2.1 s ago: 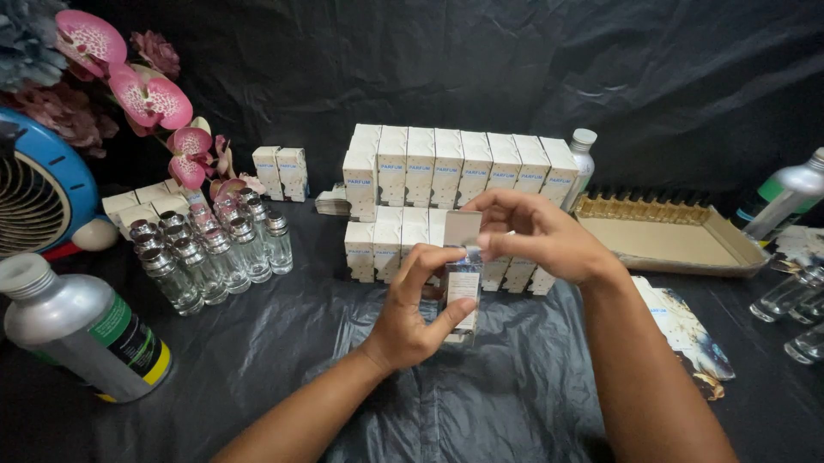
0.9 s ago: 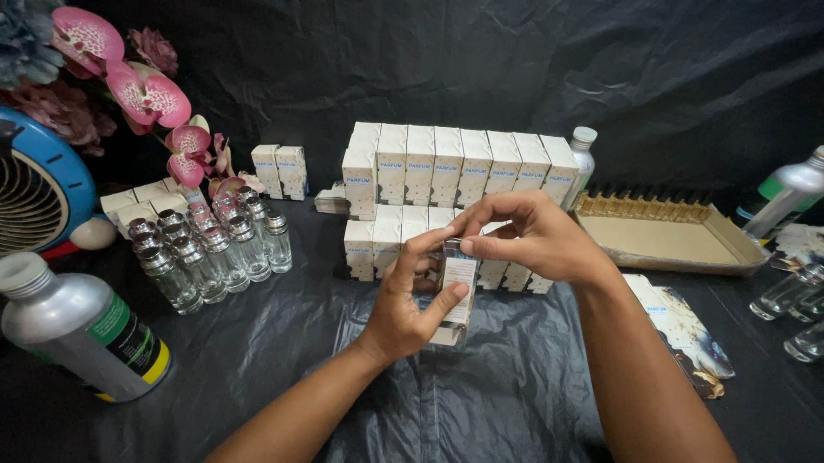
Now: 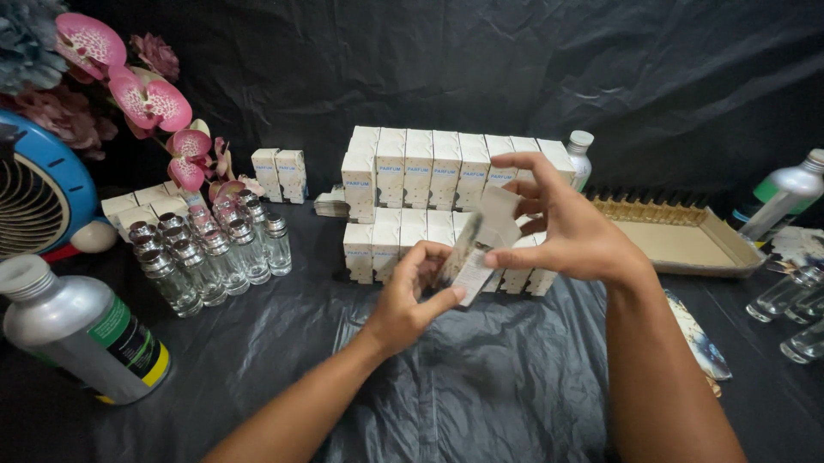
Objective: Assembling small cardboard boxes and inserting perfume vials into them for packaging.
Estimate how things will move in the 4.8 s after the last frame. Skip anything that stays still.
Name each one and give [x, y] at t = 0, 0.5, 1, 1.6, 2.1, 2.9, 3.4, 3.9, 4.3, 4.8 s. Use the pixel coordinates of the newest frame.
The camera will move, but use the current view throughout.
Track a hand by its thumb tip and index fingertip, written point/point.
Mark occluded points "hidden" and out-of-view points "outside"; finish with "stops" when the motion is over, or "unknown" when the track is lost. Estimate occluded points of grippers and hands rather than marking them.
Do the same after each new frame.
small white perfume box: [471, 260] [551, 276] [604, 294] [603, 291] [592, 304] [487, 294] [473, 305] stops
amber perfume vial with black cap: [582, 203] [582, 203] [582, 203] [588, 201] [604, 187] [494, 268] hidden hidden hidden hidden
left hand: [469, 293]/[459, 260] [557, 301]/[541, 272] [611, 311]/[594, 281] [608, 307]/[591, 278] [593, 324]/[581, 297] [497, 315]/[477, 287] [484, 321]/[467, 292] [478, 312]/[459, 255] [479, 317]/[468, 264] [481, 316]/[491, 276]
right hand: [490, 269]/[489, 163] [593, 199]/[568, 192] [615, 198]/[605, 190] [596, 202]/[589, 190] [615, 179]/[607, 173] [502, 256]/[491, 250] [474, 291]/[472, 287] [502, 253]/[497, 251] [480, 280]/[485, 253] [486, 214]/[471, 240]

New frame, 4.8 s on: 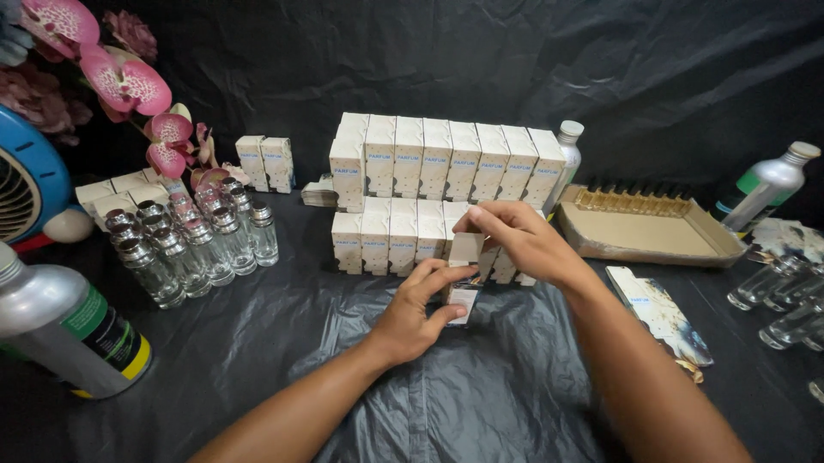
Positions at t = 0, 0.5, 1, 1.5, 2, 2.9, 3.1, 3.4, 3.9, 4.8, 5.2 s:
right hand: [470, 208]/[456, 234] [451, 237]/[453, 239] [458, 239]/[460, 237] [465, 240]/[460, 236] [467, 243]/[460, 238] [469, 241]/[458, 237] [452, 242]/[451, 239] [467, 243]/[457, 237] [468, 240]/[459, 236] [469, 242]/[458, 236] [453, 238]/[454, 238]

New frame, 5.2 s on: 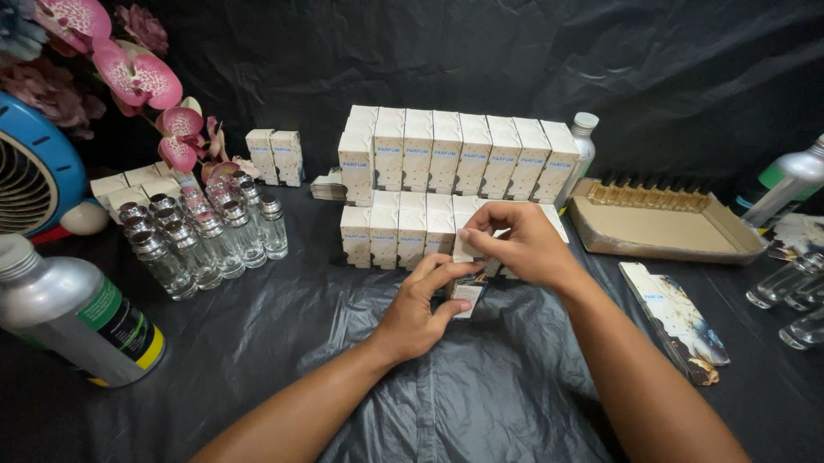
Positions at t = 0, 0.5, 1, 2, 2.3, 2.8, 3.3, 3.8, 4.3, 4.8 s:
small white perfume box: [466, 292] [465, 291] [463, 287] [461, 284] [470, 287] [464, 285] [426, 203] [384, 176] stops
left hand: [470, 301]/[480, 266] [467, 300]/[478, 265] [467, 299]/[455, 264] [465, 300]/[448, 267] [480, 322]/[449, 267] [468, 300]/[458, 258] [376, 197]/[367, 186] [366, 173]/[366, 137] [362, 170]/[361, 132] [370, 176]/[361, 136]
right hand: [463, 232]/[464, 232] [471, 249]/[468, 233] [473, 275]/[469, 261] [477, 302]/[457, 281] [485, 302]/[465, 265] [477, 292]/[474, 267] [442, 205]/[435, 179] [390, 171]/[388, 149] [393, 182]/[380, 150] [397, 182]/[386, 145]

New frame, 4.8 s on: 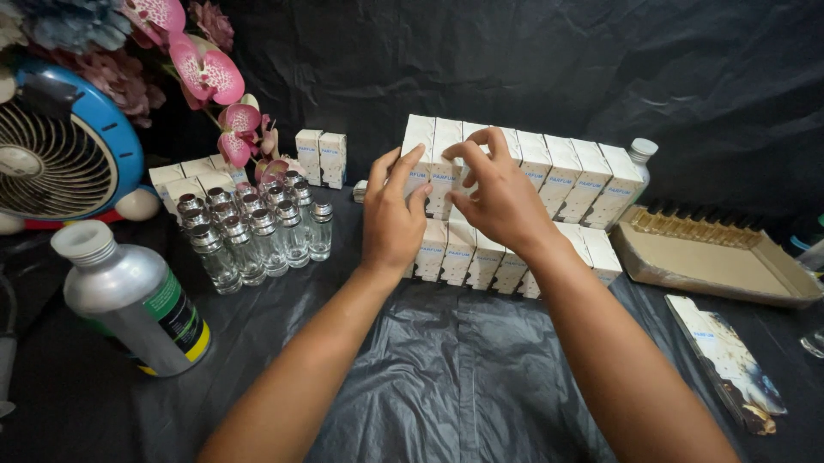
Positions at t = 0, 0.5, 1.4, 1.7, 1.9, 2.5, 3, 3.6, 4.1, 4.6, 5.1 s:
flat-folded printed perfume carton: [725, 358] [725, 358] [725, 358] [725, 358] [725, 358] [743, 371] [720, 294] [522, 261] [510, 259] stops
left hand: [426, 186]/[422, 145] [430, 185]/[420, 141] [690, 293]/[672, 284] [731, 332]/[703, 324] [729, 343]/[706, 333] [736, 340]/[708, 329] [809, 282]/[700, 272] [553, 245]/[534, 235] [529, 235]/[522, 221] [518, 237]/[515, 218] [522, 239]/[521, 223]
right hand: [455, 194]/[449, 156] [465, 193]/[455, 157] [688, 301]/[684, 288] [737, 338]/[743, 337] [727, 352]/[750, 357] [731, 350]/[752, 345] [720, 322]/[718, 245] [557, 240]/[573, 190] [532, 283]/[538, 234] [523, 289]/[527, 242] [529, 259]/[542, 221]

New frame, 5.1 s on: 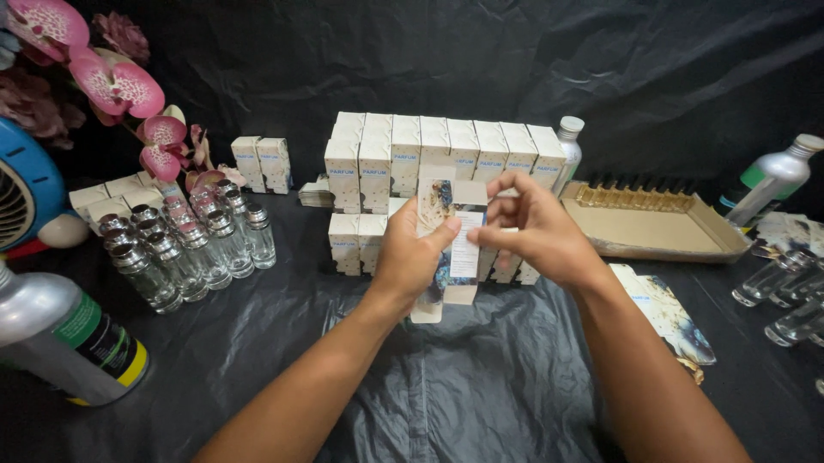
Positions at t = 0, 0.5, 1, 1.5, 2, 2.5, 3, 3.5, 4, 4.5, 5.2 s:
flat-folded printed perfume carton: [449, 242] [450, 242] [444, 238] [464, 244] [467, 248] [456, 237] [459, 243] [447, 233] [441, 233] [452, 243] [443, 238]
left hand: [460, 218]/[459, 204] [460, 220]/[459, 206] [452, 214]/[450, 198] [442, 200]/[402, 149] [463, 251]/[463, 228] [456, 218]/[453, 220] [462, 215]/[458, 226] [445, 205]/[448, 219] [439, 207]/[442, 216] [452, 216]/[454, 227] [439, 214]/[443, 223]
right hand: [469, 238]/[481, 199] [477, 228]/[489, 193] [467, 269]/[470, 225] [489, 242]/[487, 200] [499, 200]/[512, 164] [471, 244]/[473, 239] [472, 219]/[479, 218] [460, 262]/[470, 252] [454, 264]/[461, 254] [470, 224]/[475, 228] [460, 269]/[461, 258]

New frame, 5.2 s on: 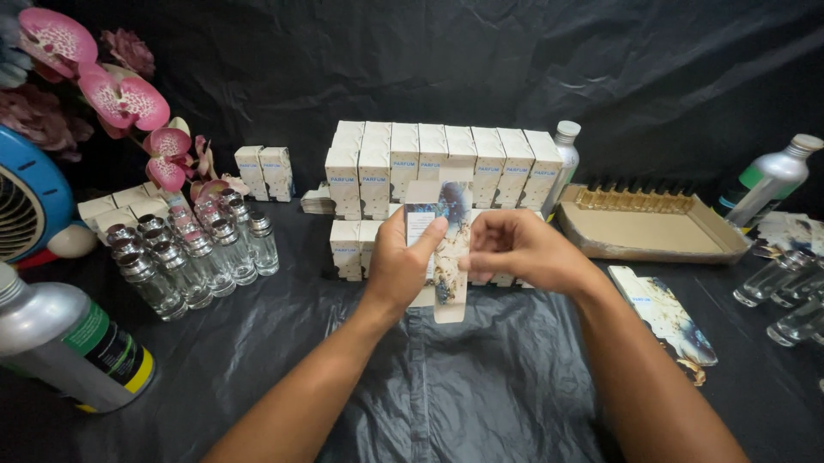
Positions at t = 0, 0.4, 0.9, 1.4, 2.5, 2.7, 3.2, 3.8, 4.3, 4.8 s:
flat-folded printed perfume carton: [442, 240] [451, 243] [467, 259] [462, 270] stops
left hand: [438, 218]/[443, 227] [456, 231]/[451, 217] [482, 272]/[460, 235] [477, 282]/[455, 241] [475, 288]/[443, 233] stops
right hand: [460, 271]/[461, 260] [469, 238]/[463, 234] [504, 168]/[481, 188] [451, 209]/[450, 212] [459, 214]/[455, 213] [461, 212]/[457, 213] [454, 216]/[454, 217] stops

